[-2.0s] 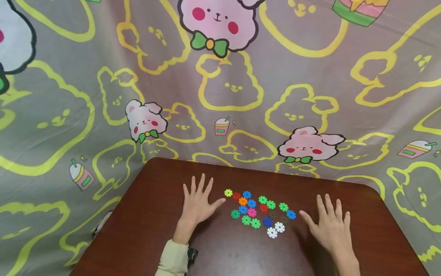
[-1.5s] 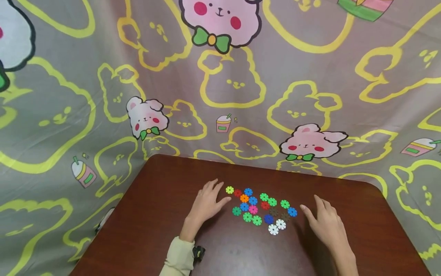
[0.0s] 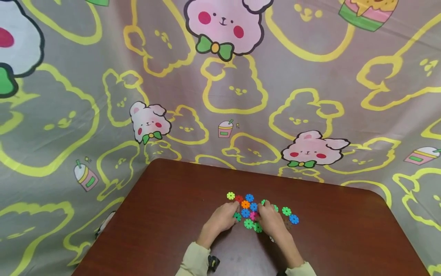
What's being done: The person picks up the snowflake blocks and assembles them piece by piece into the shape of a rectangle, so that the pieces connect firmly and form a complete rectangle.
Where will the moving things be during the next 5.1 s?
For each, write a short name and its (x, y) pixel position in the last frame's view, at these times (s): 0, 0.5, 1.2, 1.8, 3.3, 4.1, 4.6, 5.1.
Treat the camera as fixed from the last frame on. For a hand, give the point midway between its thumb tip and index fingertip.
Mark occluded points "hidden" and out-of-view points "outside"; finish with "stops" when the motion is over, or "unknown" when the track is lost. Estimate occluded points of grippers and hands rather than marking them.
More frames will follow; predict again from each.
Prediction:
dark green snowflake block: (238, 217) (237, 217) (237, 217) (238, 216) (250, 206) (251, 207) (251, 206) (247, 201)
red snowflake block: hidden hidden (266, 217) (269, 219) (260, 208) (258, 208) (258, 208) (254, 201)
left hand: (238, 218) (236, 217) (237, 217) (238, 216) (250, 206) (251, 208) (252, 207) (249, 202)
right hand: (258, 216) (260, 214) (264, 219) (268, 221) (262, 203) (258, 204) (259, 202) (277, 204)

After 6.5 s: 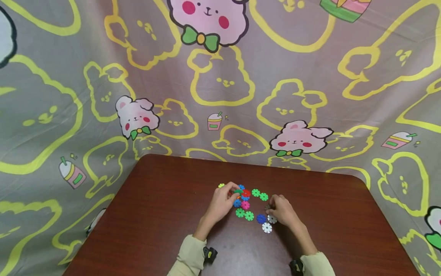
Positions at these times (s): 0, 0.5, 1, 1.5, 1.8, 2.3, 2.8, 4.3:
brown snowflake block: (269, 208) (265, 205) (262, 202) (260, 199) (259, 197) (257, 196) (256, 196) (250, 197)
left hand: (240, 193) (241, 194) (243, 193) (244, 194) (244, 193) (244, 194) (244, 195) (248, 199)
right hand: (269, 210) (266, 207) (262, 203) (259, 197) (259, 196) (258, 195) (257, 193) (253, 196)

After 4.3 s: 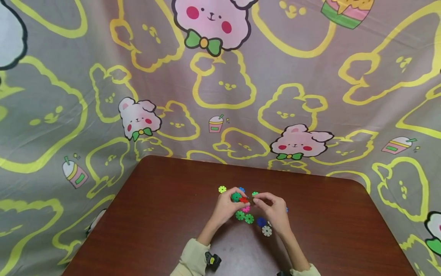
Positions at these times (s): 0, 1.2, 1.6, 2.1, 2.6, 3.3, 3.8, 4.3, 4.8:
blue snowflake block: (287, 210) (287, 210) (283, 208) (283, 210) (277, 206) (263, 204) (260, 203) stops
right hand: (254, 199) (287, 204) (285, 209) (285, 210) (278, 204) (263, 199) (260, 199) stops

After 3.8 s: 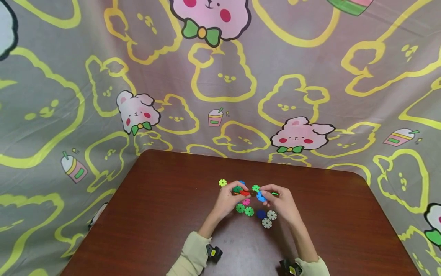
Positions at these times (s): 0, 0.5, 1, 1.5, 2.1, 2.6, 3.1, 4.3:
dark green snowflake block: (237, 190) (239, 191) (239, 191) (238, 191) (229, 184) (229, 184) (229, 184) (233, 187)
red snowflake block: (245, 193) (245, 195) (245, 195) (244, 195) (237, 186) (236, 186) (236, 185) (240, 189)
brown snowflake block: (252, 193) (253, 195) (252, 195) (251, 194) (245, 186) (244, 186) (244, 185) (248, 188)
blue snowflake block: (260, 196) (260, 197) (259, 197) (258, 197) (252, 189) (251, 189) (251, 188) (255, 191)
brown snowflake block: (279, 209) (279, 209) (279, 209) (279, 209) (279, 209) (279, 209) (278, 207) (275, 192)
left hand: (250, 194) (251, 195) (249, 195) (250, 194) (241, 184) (241, 187) (241, 185) (245, 190)
right hand: (261, 192) (260, 192) (260, 193) (258, 192) (271, 192) (278, 210) (281, 208) (279, 191)

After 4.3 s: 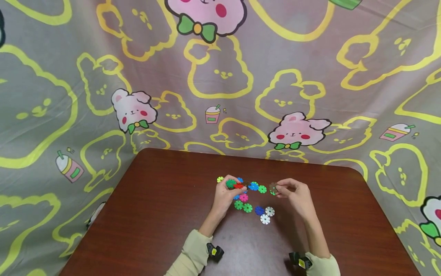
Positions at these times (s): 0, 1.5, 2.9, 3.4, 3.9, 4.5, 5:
dark green snowflake block: (231, 184) (232, 185) (230, 184) (231, 186) (228, 177) stops
red snowflake block: (238, 186) (240, 186) (238, 185) (239, 187) (236, 180) (234, 180) (233, 177)
brown snowflake block: (273, 188) (264, 183) (261, 182) (261, 182) (256, 186) (252, 192) (252, 190)
right hand: (277, 187) (268, 184) (264, 184) (262, 185) (259, 186) (254, 194) (254, 191)

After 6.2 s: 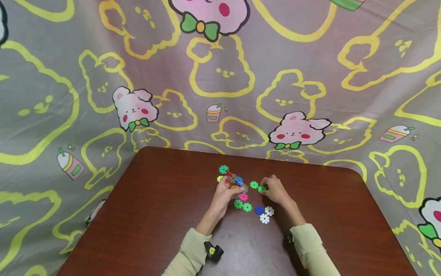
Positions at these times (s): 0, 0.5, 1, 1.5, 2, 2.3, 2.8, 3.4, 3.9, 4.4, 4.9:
dark green snowflake block: (223, 169) (221, 169) (220, 170) (221, 170) (221, 169) (219, 171) (218, 171) (217, 172) (218, 171) (216, 176) (215, 177)
light green snowflake block: (262, 189) (259, 191) (255, 192) (253, 190) (252, 189) (251, 189) (252, 189) stops

